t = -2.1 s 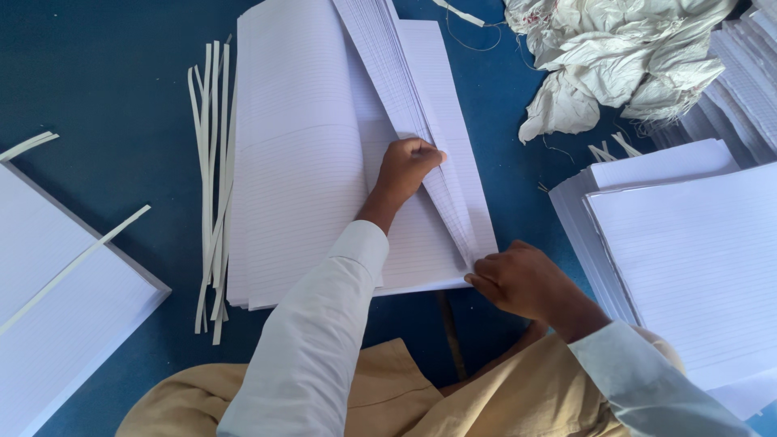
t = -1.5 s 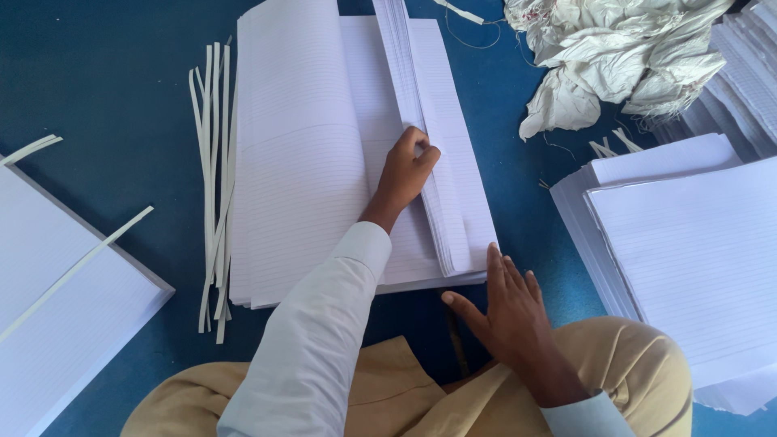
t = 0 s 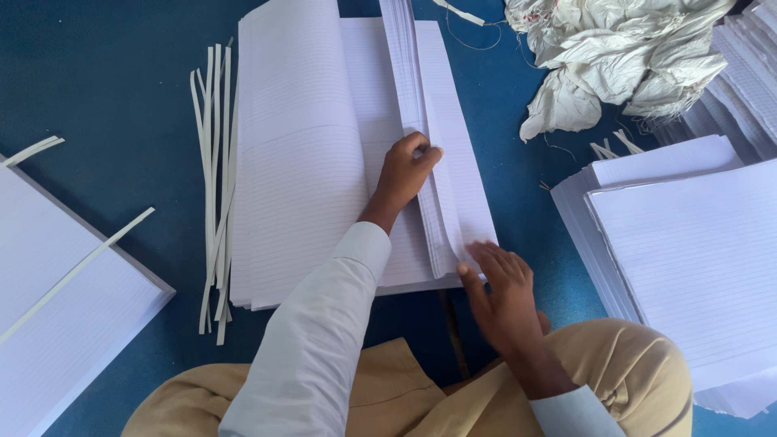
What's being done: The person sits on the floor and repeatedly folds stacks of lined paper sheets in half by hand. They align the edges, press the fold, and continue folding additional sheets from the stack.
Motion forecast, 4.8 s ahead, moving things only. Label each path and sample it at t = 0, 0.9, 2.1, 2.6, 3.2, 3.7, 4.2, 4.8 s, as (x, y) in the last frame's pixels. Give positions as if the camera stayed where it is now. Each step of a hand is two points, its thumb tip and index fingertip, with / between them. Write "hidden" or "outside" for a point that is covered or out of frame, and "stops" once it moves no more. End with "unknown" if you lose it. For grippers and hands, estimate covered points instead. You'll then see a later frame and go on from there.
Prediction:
bunch of lined paper sheets: (418, 127) (416, 129) (381, 133) (327, 136) (309, 140) (307, 145) (300, 133) (309, 126)
left hand: (440, 150)/(430, 158) (435, 152)/(426, 159) (378, 113)/(387, 104) (303, 123)/(317, 115) (279, 141)/(278, 134) (277, 152)/(274, 147) (378, 130)/(370, 128) (447, 157)/(451, 161)
right hand: (464, 267)/(470, 247) (482, 232)/(488, 223) (424, 209)/(412, 210) (383, 205)/(386, 195) (345, 226)/(385, 190) (337, 237)/(365, 179) (337, 245)/(363, 189) (355, 244)/(367, 213)

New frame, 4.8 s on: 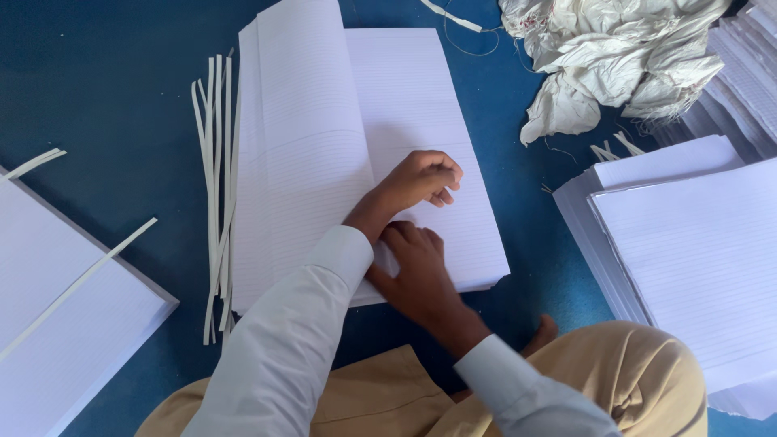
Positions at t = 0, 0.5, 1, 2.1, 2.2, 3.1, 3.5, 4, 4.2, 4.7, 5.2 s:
bunch of lined paper sheets: (419, 136) (419, 136) (419, 136) (423, 142) (423, 141) (447, 144) (448, 137) (453, 136) (434, 134) (441, 133) (442, 134)
left hand: (455, 174)/(458, 177) (455, 180)/(452, 185) (453, 179)/(453, 183) (454, 180)/(454, 182) (453, 179)/(454, 179) (419, 126)/(418, 135) (404, 121)/(404, 135) (388, 118)/(408, 145) (384, 117)/(405, 145) (386, 125)/(405, 146) (407, 123)/(408, 142)
right hand: (365, 265)/(376, 233) (492, 239)/(501, 232) (492, 241)/(500, 243) (498, 244)/(505, 271) (497, 245)/(511, 273) (450, 272)/(463, 283) (469, 274)/(476, 280) (466, 278)/(486, 283) (466, 284)/(481, 289) stops

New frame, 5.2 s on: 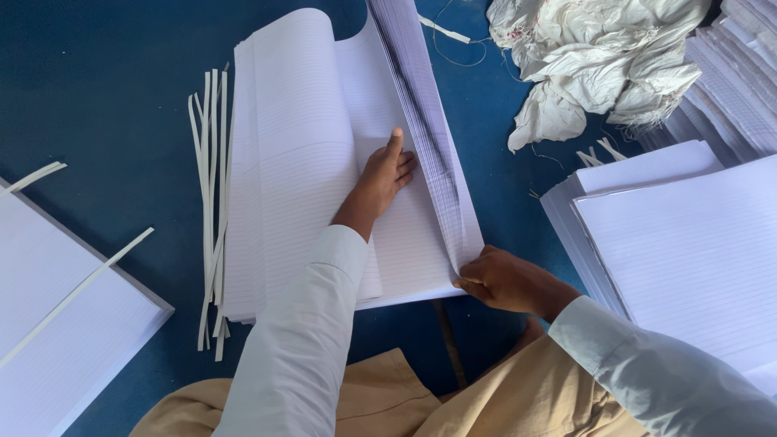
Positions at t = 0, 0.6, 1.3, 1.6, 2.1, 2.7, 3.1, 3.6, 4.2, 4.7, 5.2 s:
left hand: (397, 129)/(400, 148) (423, 149)/(405, 152) (413, 157)/(387, 109) (413, 155)/(418, 141) (428, 150)/(416, 142) (416, 161)/(398, 131) (422, 151)/(420, 142) (430, 157)/(423, 147) (412, 166)/(391, 117) (429, 156)/(419, 148) (429, 161)/(422, 147)

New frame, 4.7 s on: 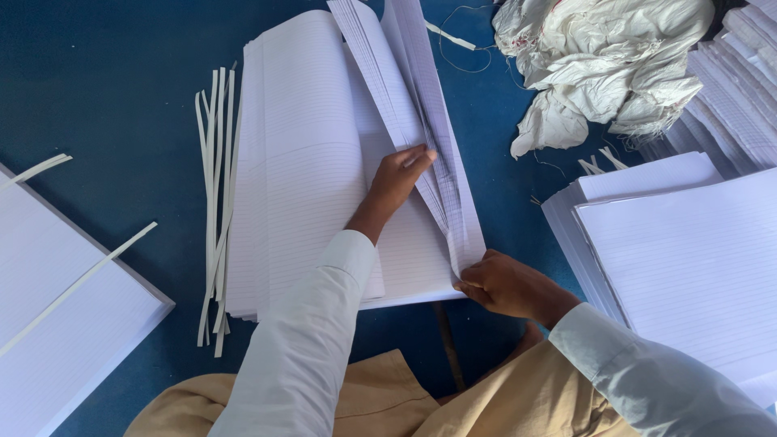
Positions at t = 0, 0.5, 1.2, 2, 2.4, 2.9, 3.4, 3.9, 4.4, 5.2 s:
left hand: (434, 158)/(424, 150) (434, 163)/(426, 150) (419, 170)/(421, 145) (437, 164)/(427, 150) (434, 166)/(430, 153) (421, 173)/(425, 153) (438, 159)/(427, 149) (430, 165)/(430, 167) (431, 160)/(430, 166) (423, 162)/(425, 146)

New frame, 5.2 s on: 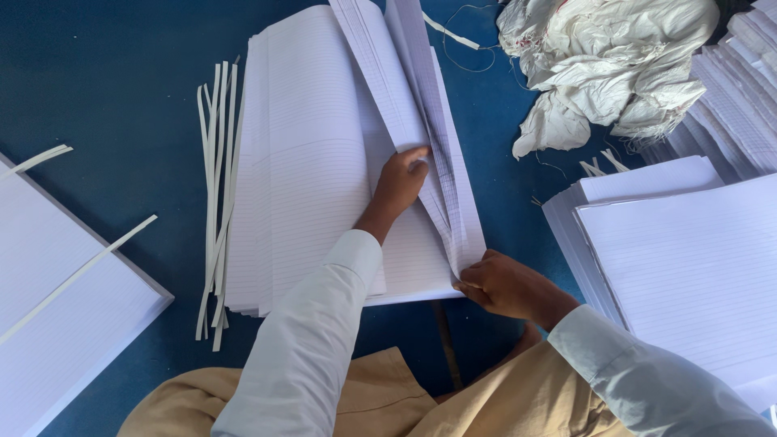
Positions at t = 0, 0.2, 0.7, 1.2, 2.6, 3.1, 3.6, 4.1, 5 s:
left hand: (425, 161)/(427, 145) (432, 153)/(432, 168) (436, 154)/(435, 150) (428, 162)/(428, 142) (429, 159)/(412, 120) (440, 156)/(426, 148) (440, 162)/(427, 146) (430, 164)/(414, 121) (443, 161)/(429, 143)

